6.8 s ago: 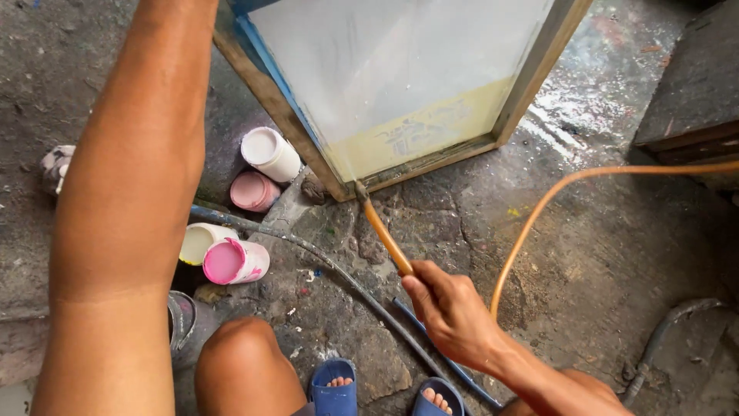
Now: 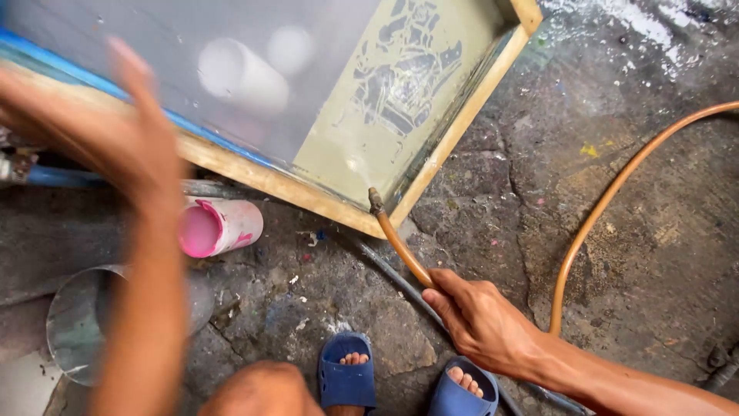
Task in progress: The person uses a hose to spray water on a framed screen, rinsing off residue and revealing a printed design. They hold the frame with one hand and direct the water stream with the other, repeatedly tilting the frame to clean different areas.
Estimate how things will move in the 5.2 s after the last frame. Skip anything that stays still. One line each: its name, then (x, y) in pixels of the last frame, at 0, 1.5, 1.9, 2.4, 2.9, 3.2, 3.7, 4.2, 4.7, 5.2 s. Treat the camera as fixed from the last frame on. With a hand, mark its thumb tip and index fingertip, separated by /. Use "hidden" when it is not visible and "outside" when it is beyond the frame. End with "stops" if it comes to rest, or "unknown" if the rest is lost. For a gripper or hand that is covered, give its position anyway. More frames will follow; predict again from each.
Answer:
wooden-framed printing screen: (271, 75) (288, 90) (293, 103) (297, 108) stops
orange hose with brass nozzle: (404, 252) (387, 230) (391, 243) (397, 237) (401, 219) (411, 235) (419, 230) (431, 214) (430, 206) (432, 199)
left hand: (158, 83)/(59, 119) (253, 130)/(245, 161) (248, 128)/(252, 168) (248, 129)/(243, 167) (247, 132)/(244, 153) (246, 132)/(240, 156) (243, 132)/(237, 161) (245, 132)/(239, 149) (242, 132)/(238, 160) (240, 133)/(235, 157)
right hand: (425, 294)/(421, 294) (408, 277)/(405, 270) (410, 291)/(410, 292) (415, 284)/(414, 280) (419, 268)/(417, 253) (425, 276)/(427, 275) (434, 271)/(437, 275) (444, 254)/(450, 255) (443, 243)/(448, 245) (443, 235)/(449, 238)

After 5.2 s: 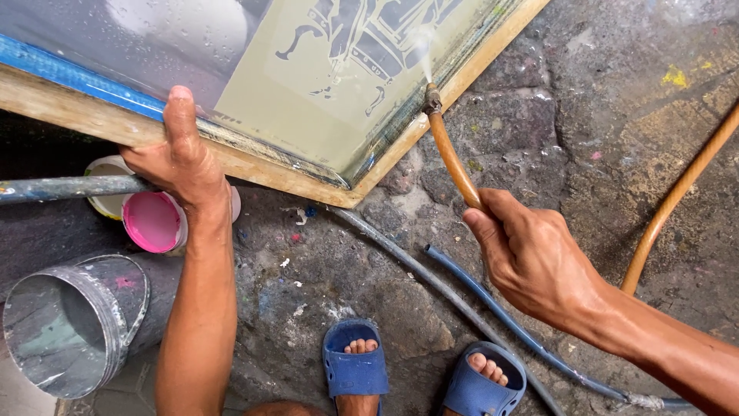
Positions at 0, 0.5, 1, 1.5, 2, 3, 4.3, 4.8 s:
wooden-framed printing screen: (260, 46) (262, 45) (263, 44) (258, 38) (252, 33) (213, 20) hidden outside
orange hose with brass nozzle: (454, 168) (443, 175) (446, 172) (425, 185) (440, 165) (569, 179) outside outside
left hand: (175, 89)/(177, 126) (176, 90)/(176, 124) (174, 92)/(177, 122) (181, 91)/(163, 91) (182, 88)/(184, 113) (182, 159)/(196, 121) unknown
right hand: (470, 218)/(479, 221) (462, 225)/(471, 232) (463, 225)/(475, 233) (463, 256)/(458, 232) (474, 252)/(462, 227) (583, 238)/(570, 237) outside outside

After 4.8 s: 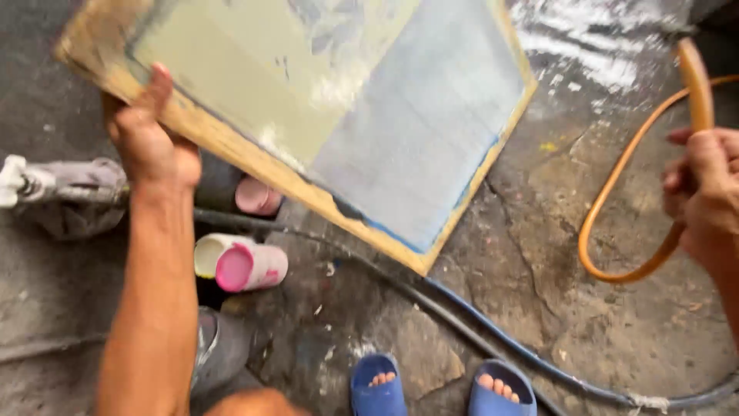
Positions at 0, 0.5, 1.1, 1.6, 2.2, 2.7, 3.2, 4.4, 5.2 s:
wooden-framed printing screen: (335, 110) (324, 106) (258, 74) (265, 49) (235, 54) (241, 63) (243, 65) (252, 48) (250, 51)
orange hose with brass nozzle: (701, 116) (657, 282) (388, 268) (307, 248) (264, 191) (251, 174) (250, 174) (249, 145) (242, 136)
left hand: (150, 49)/(120, 29) (60, 39)/(91, 35) (104, 57)/(87, 32) (114, 49)/(90, 50) (103, 58)/(83, 62) (112, 68)/(77, 71) (114, 74)/(76, 61) (123, 47)/(97, 6) (127, 46)/outside
right hand: (714, 122)/(684, 128) (685, 191)/(685, 122) (427, 317)/(423, 285) (355, 295)/(343, 279) (306, 246)/(291, 220) (297, 228)/(287, 213) (298, 223)/(286, 211) (294, 198)/(282, 181) (287, 192)/(272, 164)

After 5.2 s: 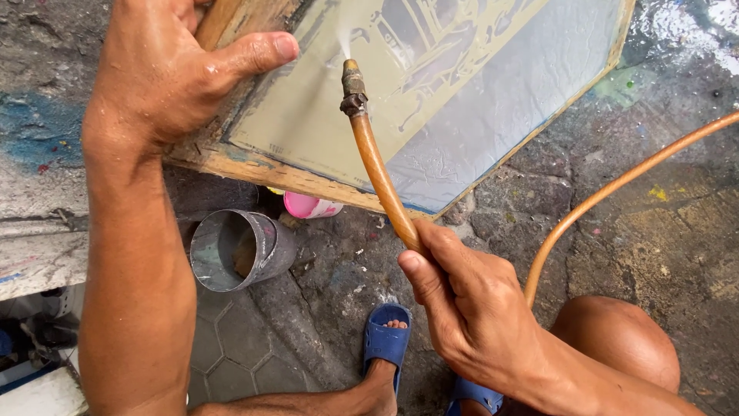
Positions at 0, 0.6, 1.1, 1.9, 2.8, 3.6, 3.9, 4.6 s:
wooden-framed printing screen: (410, 72) (413, 72) (409, 71) (414, 71) (416, 70) (418, 65) stops
orange hose with brass nozzle: (381, 185) (384, 184) (401, 170) (429, 150) (451, 138) (485, 113) (526, 83) (532, 83)
left hand: (293, 44)/outside (291, 43)/outside (288, 42)/outside (281, 48)/(240, 35) (282, 50)/(246, 24) (278, 51)/(250, 17) (277, 52)/(251, 19) (272, 55)/(246, 11)
right hand: (409, 262)/(400, 220) (410, 263)/(402, 217) (421, 253)/(410, 217) (448, 234)/(436, 205) (465, 223)/(449, 190) (493, 201)/(475, 171) (522, 177)/(506, 148) (529, 171)/(513, 144)

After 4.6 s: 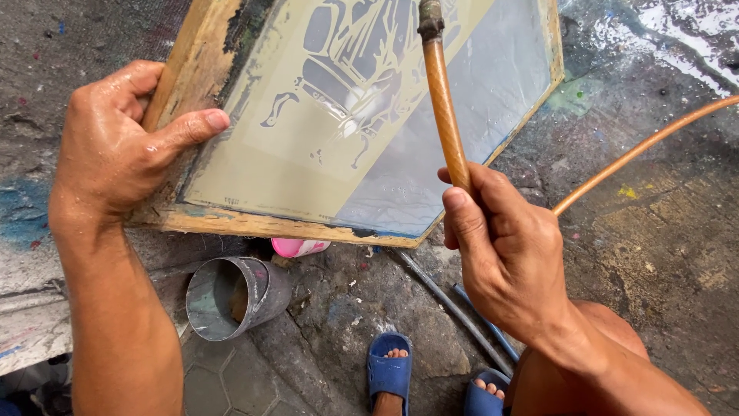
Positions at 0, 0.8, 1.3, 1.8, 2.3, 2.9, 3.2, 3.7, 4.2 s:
wooden-framed printing screen: (364, 106) (350, 116) (348, 122) stops
orange hose with brass nozzle: (446, 119) (470, 216) (425, 249) (390, 230) (384, 221) (382, 211) stops
left hand: (225, 120)/(200, 86) (223, 109)/(191, 83) (219, 104)/(202, 75) (223, 104)/(201, 73) (220, 104)/(199, 75) stops
right hand: (456, 195)/(443, 172) (491, 300)/(474, 272) (463, 329)/(449, 290) (421, 303)/(412, 277) (413, 287)/(406, 262) (411, 279)/(404, 255) (411, 280)/(402, 253) (409, 275)/(400, 255) (408, 274)/(401, 253)

